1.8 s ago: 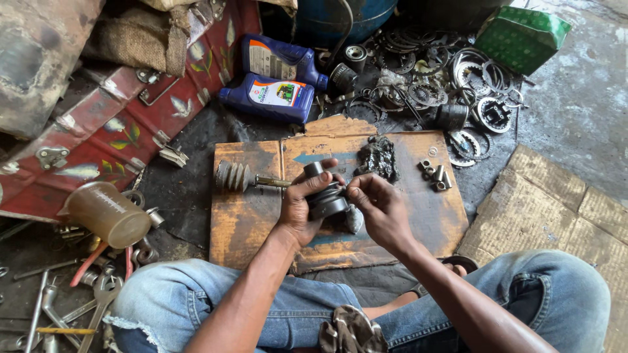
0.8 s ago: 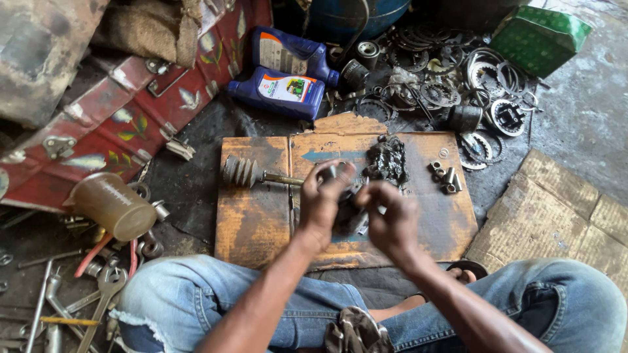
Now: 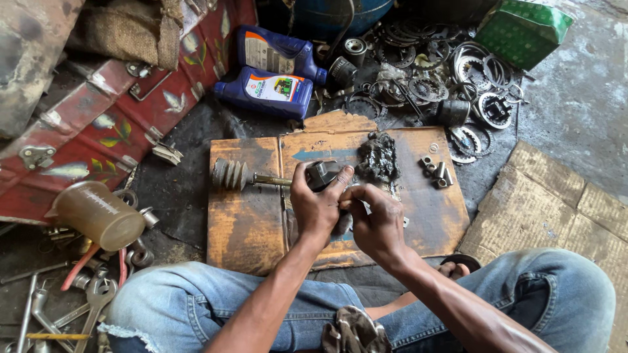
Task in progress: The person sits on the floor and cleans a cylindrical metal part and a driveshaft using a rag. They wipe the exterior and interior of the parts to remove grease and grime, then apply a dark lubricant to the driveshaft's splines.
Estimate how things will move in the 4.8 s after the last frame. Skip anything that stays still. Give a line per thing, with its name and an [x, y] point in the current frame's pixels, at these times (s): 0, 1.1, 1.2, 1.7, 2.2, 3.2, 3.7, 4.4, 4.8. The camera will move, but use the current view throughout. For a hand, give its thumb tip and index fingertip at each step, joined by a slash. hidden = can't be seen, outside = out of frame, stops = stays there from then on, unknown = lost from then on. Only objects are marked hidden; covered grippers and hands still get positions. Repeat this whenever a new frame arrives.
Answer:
black ribbed rubber boot: [323, 177] [333, 198] [327, 198] [331, 186] [326, 192] [329, 198] [336, 197] stops
greasy grey rag: [343, 220] [359, 199] [364, 198] [360, 202] [350, 213] stops
left hand: [349, 170]/[328, 171] [339, 180]/[331, 178] [331, 181]/[333, 165] [313, 184]/[328, 151] [337, 179]/[337, 175] [331, 182]/[338, 171] [345, 176]/[332, 172] [342, 178]/[344, 180] [333, 174]/[337, 180]
right hand: [350, 199]/[349, 197] [380, 165]/[372, 172] [393, 153]/[386, 162] [380, 164]/[374, 169] [351, 189]/[351, 189] [366, 174]/[362, 177] [353, 186]/[354, 190] [351, 181]/[349, 184] [353, 178]/[352, 181]

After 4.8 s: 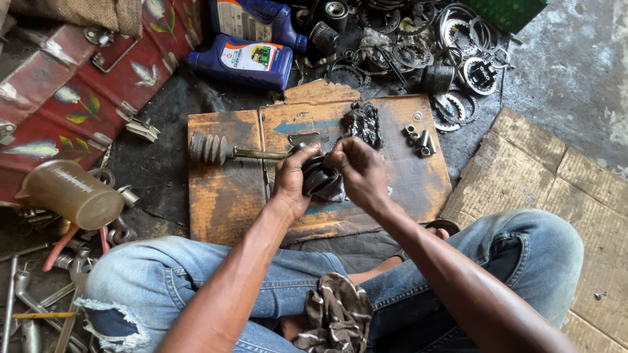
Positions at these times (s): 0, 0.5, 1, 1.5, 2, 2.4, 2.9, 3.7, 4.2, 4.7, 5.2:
black ribbed rubber boot: [318, 175] [310, 159] [315, 173] [317, 174] [293, 161] [286, 157] [290, 161] [303, 173] [309, 166] [339, 169] [313, 174]
greasy grey rag: [334, 188] [331, 190] [339, 186] [335, 174] [336, 187] [321, 204] [364, 170] [298, 153] [334, 154] [347, 212] [303, 150]
left hand: [315, 148]/[319, 156] [330, 150]/[319, 151] [312, 145]/[318, 147] [313, 143]/[323, 157] [271, 129]/[297, 139] [261, 136]/[286, 140] [282, 137]/[272, 144] [297, 152]/[308, 150] [329, 158]/[315, 152] [358, 188]/[340, 139] [321, 198]/[317, 189]
right hand: [334, 152]/[333, 155] [334, 160]/[330, 165] [344, 149]/[339, 152] [356, 132]/[351, 142] [359, 150]/[367, 156] [325, 214]/[320, 188] [386, 173]/[357, 154] [313, 181]/[309, 153] [341, 154]/[330, 158] [345, 152]/[330, 162] [325, 171]/[324, 156]

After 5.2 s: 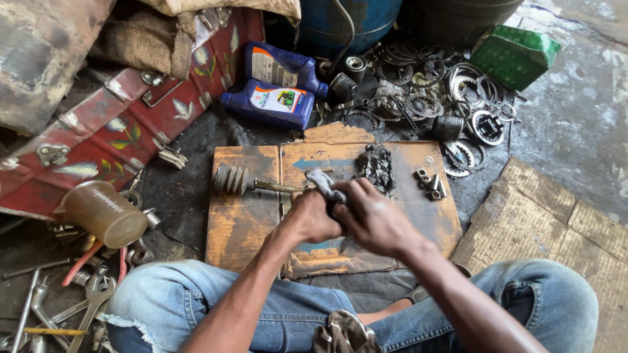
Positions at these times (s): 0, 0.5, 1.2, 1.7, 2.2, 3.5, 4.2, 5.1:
black ribbed rubber boot: [330, 206] [304, 189] [302, 181] [330, 193] [336, 197] [335, 198] [337, 200] [328, 199]
greasy grey rag: [325, 184] [391, 197] [364, 216] [384, 260] stops
left hand: [337, 231]/[332, 221] [303, 161]/[310, 165] [274, 158]/[314, 168] [317, 167]/[337, 172] [319, 167]/[325, 155] [347, 220]/[348, 185] [354, 226]/[338, 200] [334, 222]/[337, 197]
right hand: [343, 205]/[343, 190] [386, 166]/[383, 164] [368, 180]/[359, 200] [351, 215]/[348, 168] [354, 203]/[340, 173] [358, 199]/[350, 176] [356, 206]/[351, 182] [373, 200]/[332, 201]

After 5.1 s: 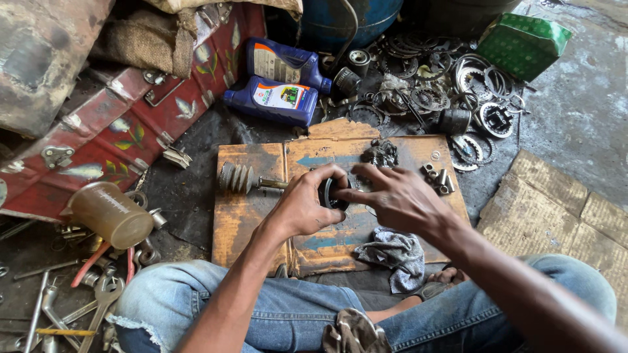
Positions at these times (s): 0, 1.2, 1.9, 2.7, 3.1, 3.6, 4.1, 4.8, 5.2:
black ribbed rubber boot: [334, 193] [322, 195] [313, 162] [309, 171] [310, 172] [327, 185] [329, 191] [333, 185] [326, 161]
left hand: [340, 216]/[342, 190] [328, 207]/[337, 186] [317, 176]/[329, 163] [323, 184]/[321, 159] [324, 184]/[320, 157] [339, 206]/[340, 177] [326, 216]/[340, 182] [343, 205]/[346, 179] [331, 186]/[340, 164]
right hand: [379, 193]/[338, 195] [348, 239]/[325, 194] [334, 232]/[314, 170] [400, 194]/[386, 169] [373, 186]/[371, 180] [384, 188]/[384, 170] [395, 194]/[382, 186] [366, 220]/[330, 189] [333, 222]/[316, 167]

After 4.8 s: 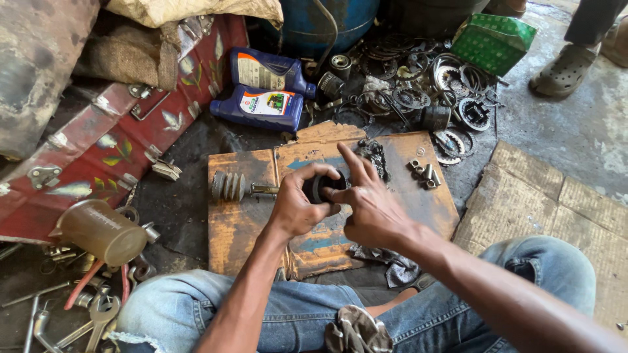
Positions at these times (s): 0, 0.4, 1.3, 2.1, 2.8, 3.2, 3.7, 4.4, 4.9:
black ribbed rubber boot: [325, 187] [316, 164] [296, 157] [312, 170] [309, 175] [323, 185] [318, 181] [289, 165] [289, 167]
left hand: [335, 206]/[336, 181] [322, 188]/[330, 166] [316, 167]/[297, 136] [334, 198]/[315, 145] [337, 195]/[307, 158] [335, 202]/[324, 167] [330, 192]/[325, 165] [260, 148]/[293, 152] [261, 148]/[295, 154]
right hand: [358, 219]/[321, 191] [327, 223]/[306, 171] [383, 195]/[374, 179] [369, 186]/[388, 178] [370, 190]/[362, 173] [358, 222]/[331, 189] [362, 219]/[347, 191] [393, 204]/[381, 172] [404, 197]/[396, 193]

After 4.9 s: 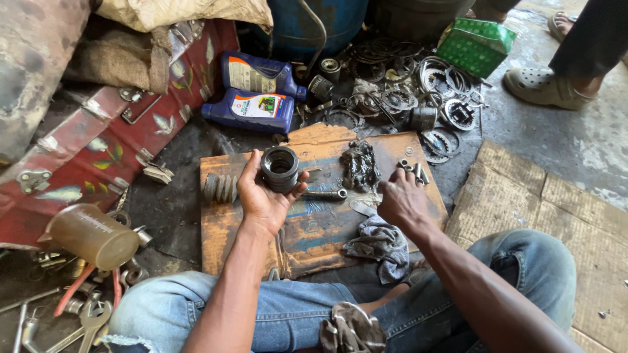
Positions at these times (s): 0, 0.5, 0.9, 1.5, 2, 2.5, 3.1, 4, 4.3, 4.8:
black ribbed rubber boot: [280, 170] [290, 182] [296, 188] [308, 200] [307, 188] [318, 191] [277, 182] [301, 213] [300, 212] [305, 219]
greasy grey rag: [381, 248] [370, 251] [362, 196] [316, 210] [330, 193] [352, 214] [358, 193] [351, 181] [350, 188] [356, 190]
left hand: [252, 151]/[285, 157] [271, 160]/[279, 158] [284, 166]/[283, 165] [307, 184]/[290, 179] [292, 170]/[294, 176] [311, 183]/[305, 161] [263, 166]/[271, 153] [309, 180]/[313, 186] [307, 180]/[309, 182] [317, 189]/[318, 193]
right hand: [393, 197]/[386, 193] [373, 241]/[381, 233] [372, 181]/[364, 186] [325, 225]/[318, 212] [341, 208]/[332, 204] [343, 203]/[331, 207] [360, 189]/[338, 193] [365, 193]/[355, 187] [372, 200]/[356, 192] [365, 186]/[364, 187]

